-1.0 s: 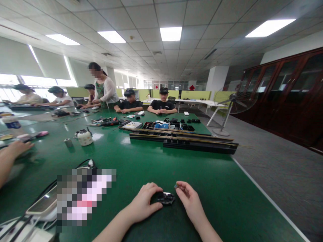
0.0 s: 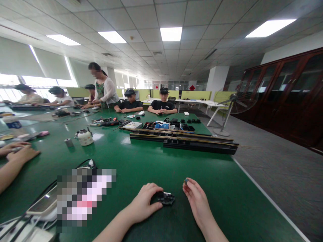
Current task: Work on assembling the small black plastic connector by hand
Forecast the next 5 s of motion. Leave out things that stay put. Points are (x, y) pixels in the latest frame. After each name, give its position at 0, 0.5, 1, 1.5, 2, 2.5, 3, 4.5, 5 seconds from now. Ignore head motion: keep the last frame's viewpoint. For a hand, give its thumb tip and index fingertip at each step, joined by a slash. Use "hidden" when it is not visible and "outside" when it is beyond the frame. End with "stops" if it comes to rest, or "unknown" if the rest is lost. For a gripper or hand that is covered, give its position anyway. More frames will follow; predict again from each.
small gray plastic insert: (185, 181) (184, 181) (175, 188) (167, 199) (167, 200) (167, 198) (167, 195) (168, 199) (173, 190)
right hand: (189, 181)/(187, 180) (186, 181)/(185, 179) (175, 190)/(174, 185) (168, 204)/(165, 198) (167, 205)/(164, 200) (171, 206)/(167, 194) (171, 203)/(168, 192) (170, 203)/(167, 199) (173, 192)/(173, 188)

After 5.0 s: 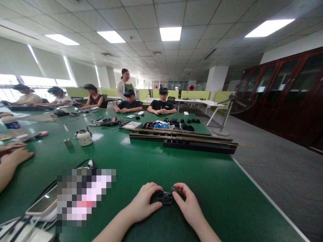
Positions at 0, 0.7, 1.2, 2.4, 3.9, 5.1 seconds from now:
small gray plastic insert: (173, 190) (180, 184) (183, 181) (166, 200) (166, 194) (166, 199)
right hand: (173, 192)/(173, 188) (182, 183)/(181, 180) (184, 182)/(183, 180) (168, 204)/(165, 200) (171, 200)/(168, 192) (169, 204)/(166, 200)

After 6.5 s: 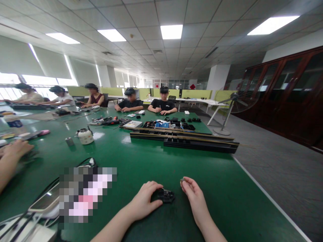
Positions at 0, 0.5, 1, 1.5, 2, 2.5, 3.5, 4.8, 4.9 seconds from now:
small gray plastic insert: (182, 180) (186, 179) (185, 179) (174, 186) (167, 198) (167, 198) (167, 194) (167, 197) (167, 197)
right hand: (183, 181)/(183, 178) (188, 179)/(187, 177) (188, 178)/(187, 177) (174, 189)/(174, 184) (168, 202)/(164, 196) (170, 206)/(165, 197) (171, 202)/(168, 190) (170, 202)/(167, 196) (171, 202)/(167, 197)

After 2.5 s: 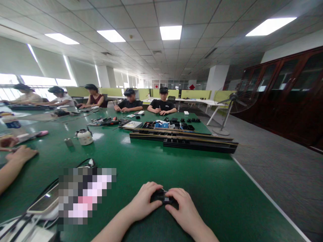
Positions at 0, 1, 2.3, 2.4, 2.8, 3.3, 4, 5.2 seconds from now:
small gray plastic insert: (167, 198) (166, 195) (166, 198) (166, 198) (166, 199) (167, 196) (175, 185) (184, 180)
right hand: (169, 206)/(164, 198) (170, 202)/(167, 190) (170, 203)/(167, 197) (170, 203)/(166, 197) (170, 204)/(166, 200) (169, 201)/(167, 197) (175, 187)/(175, 182) (185, 181)/(183, 179)

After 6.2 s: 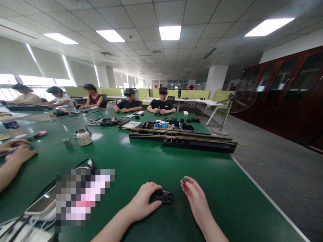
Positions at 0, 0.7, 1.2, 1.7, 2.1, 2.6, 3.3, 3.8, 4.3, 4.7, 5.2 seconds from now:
small gray plastic insert: (185, 180) (184, 179) (181, 181) (172, 187) (168, 194) (166, 198) (166, 196) (167, 195) (165, 199) (167, 199) (174, 187)
right hand: (186, 180)/(185, 179) (186, 179)/(184, 178) (182, 182)/(182, 179) (173, 190)/(172, 185) (169, 197)/(167, 193) (169, 204)/(165, 197) (171, 203)/(167, 190) (170, 203)/(167, 191) (167, 206)/(164, 200) (168, 204)/(166, 199) (174, 189)/(174, 186)

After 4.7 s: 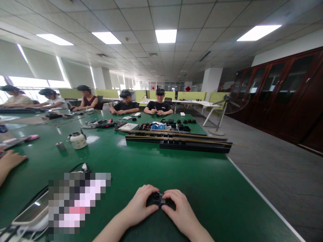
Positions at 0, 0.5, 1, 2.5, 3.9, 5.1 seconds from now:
small gray plastic insert: (163, 201) (171, 189) (178, 183) (188, 177) (171, 188) (162, 202)
right hand: (165, 206)/(162, 202) (170, 191)/(171, 187) (178, 184)/(178, 180) (189, 179)/(188, 178) (170, 192)/(170, 185) (166, 209)/(160, 202)

